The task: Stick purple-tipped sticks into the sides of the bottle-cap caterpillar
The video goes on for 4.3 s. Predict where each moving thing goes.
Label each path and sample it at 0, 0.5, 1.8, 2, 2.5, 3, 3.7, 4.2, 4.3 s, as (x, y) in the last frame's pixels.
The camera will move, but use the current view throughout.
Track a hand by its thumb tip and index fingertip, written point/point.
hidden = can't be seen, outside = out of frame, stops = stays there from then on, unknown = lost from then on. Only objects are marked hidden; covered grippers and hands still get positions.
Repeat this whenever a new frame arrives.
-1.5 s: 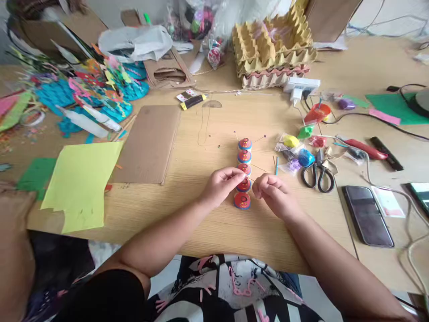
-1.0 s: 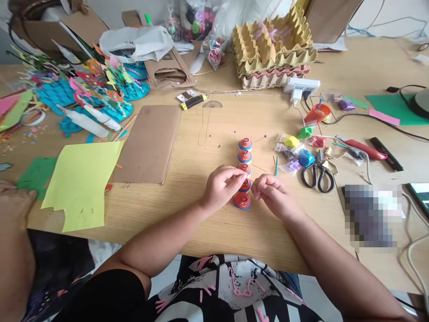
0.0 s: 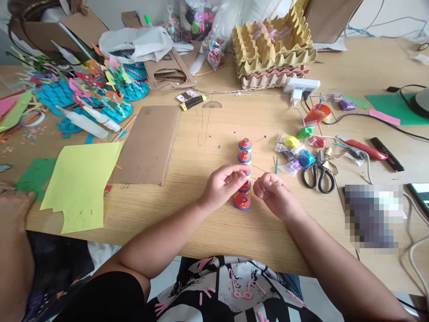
left hand: (247, 177)/(249, 170) (249, 178)/(245, 180) (248, 177)/(247, 176) (248, 177)/(249, 174) (247, 177)/(248, 176) (245, 175)/(246, 178) stops
right hand: (264, 181)/(266, 191) (264, 178)/(265, 191) (259, 183)/(258, 193) (260, 182)/(262, 194) (260, 182)/(261, 194) (253, 189)/(255, 199) stops

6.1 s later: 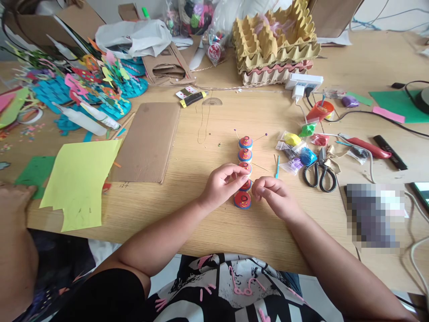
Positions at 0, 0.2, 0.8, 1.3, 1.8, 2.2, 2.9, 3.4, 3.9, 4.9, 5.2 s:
thin stick with purple tip: (251, 180) (251, 180) (249, 178) (253, 176) (252, 178) (251, 177) (250, 178) (250, 177) (251, 179) (249, 180) (235, 163)
left hand: (248, 177)/(248, 174) (246, 176)/(247, 177) (245, 173)/(245, 176) (234, 163)/(234, 164) (247, 177)/(250, 174) (247, 174)/(249, 170) (246, 172)/(248, 178) (246, 171)/(249, 177) (249, 178)/(251, 173) (253, 184)/(252, 184) (237, 162)/(234, 165)
right hand: (256, 187)/(258, 197) (255, 187)/(258, 198) (255, 187)/(258, 197) (264, 180)/(266, 191) (263, 180)/(265, 193) (265, 180)/(266, 193) (262, 182)/(264, 194) (263, 181)/(264, 195) (265, 179)/(266, 193) (261, 186)/(260, 197) (263, 181)/(261, 190)

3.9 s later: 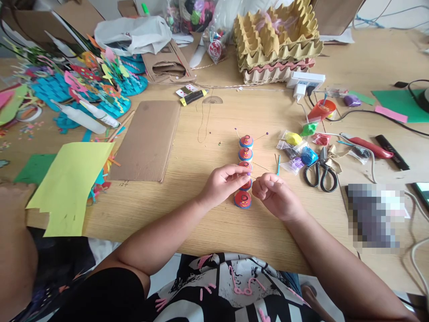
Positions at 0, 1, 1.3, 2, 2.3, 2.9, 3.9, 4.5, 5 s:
thin stick with purple tip: (251, 178) (250, 179) (236, 162) (228, 150) (227, 149) (232, 147) stops
left hand: (250, 177)/(252, 173) (254, 184)/(252, 183) (238, 161)/(234, 164) (229, 149)/(225, 151) (229, 148)/(224, 150) (234, 145)/(230, 147) stops
right hand: (266, 179)/(267, 193) (262, 185)/(261, 196) (264, 180)/(262, 190) (270, 161)/(272, 163) (252, 155)/(254, 149) (248, 159)/(246, 148) stops

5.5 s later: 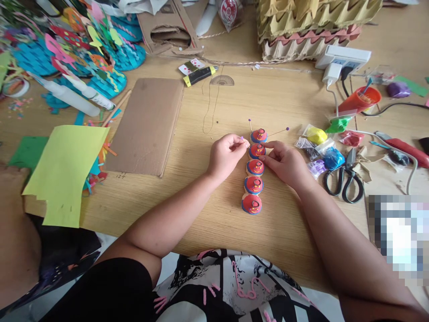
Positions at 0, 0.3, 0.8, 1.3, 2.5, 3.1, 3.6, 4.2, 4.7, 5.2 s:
left hand: (246, 144)/(244, 145) (247, 144)/(244, 145) (247, 145)/(244, 145) (247, 146)/(245, 144) (248, 146)/(246, 147) (249, 148)/(248, 150) (246, 146)/(246, 147) (241, 152)/(246, 138) (230, 143)/(228, 132) (264, 173)/(268, 163)
right hand: (259, 157)/(259, 147) (259, 157)/(259, 147) (259, 157)/(259, 147) (258, 157)/(259, 148) (258, 157)/(259, 148) (258, 157)/(258, 148) (258, 157)/(259, 147) (259, 156)/(259, 145) (291, 136)/(288, 142) (320, 129)/(274, 138)

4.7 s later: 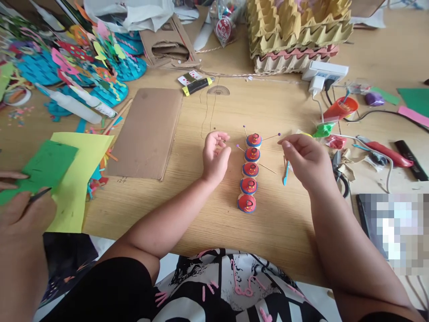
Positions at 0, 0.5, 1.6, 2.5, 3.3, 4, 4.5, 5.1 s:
left hand: (227, 147)/(225, 138) (258, 174)/(261, 165) (256, 165)/(255, 160) (255, 163)/(254, 163) (252, 163)/(253, 162) (253, 163)/(253, 160) (254, 163)/(259, 163) (260, 167)/(259, 165)
right hand: (280, 141)/(279, 146) (302, 134)/(266, 143) (262, 166)/(261, 169) (260, 161)/(257, 167) (275, 151)/(274, 149) (269, 172)/(271, 174) (268, 160)/(276, 172) (264, 166)/(273, 181)

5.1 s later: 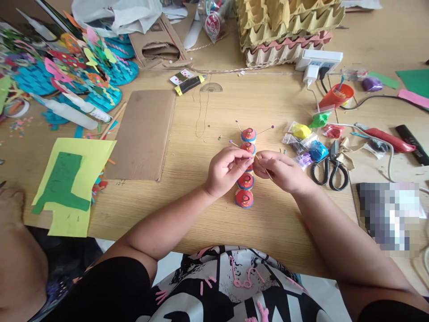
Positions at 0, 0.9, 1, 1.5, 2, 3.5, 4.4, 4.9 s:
thin stick with purple tip: (259, 166) (261, 171) (261, 171) (256, 164) (256, 163) (256, 167) (248, 153) (237, 163)
left hand: (253, 160)/(253, 159) (255, 161)/(250, 165) (255, 162)/(251, 164) (250, 160)/(253, 154) (254, 163)/(256, 156) (255, 162)/(252, 163) (249, 150)/(247, 154) (236, 163)/(235, 167)
right hand: (258, 159)/(267, 173) (256, 166)/(267, 179) (256, 167)/(267, 179) (258, 160)/(266, 175) (259, 160)/(268, 175) (260, 166)/(270, 175) (331, 118)/(332, 139) (313, 167)/(314, 177)

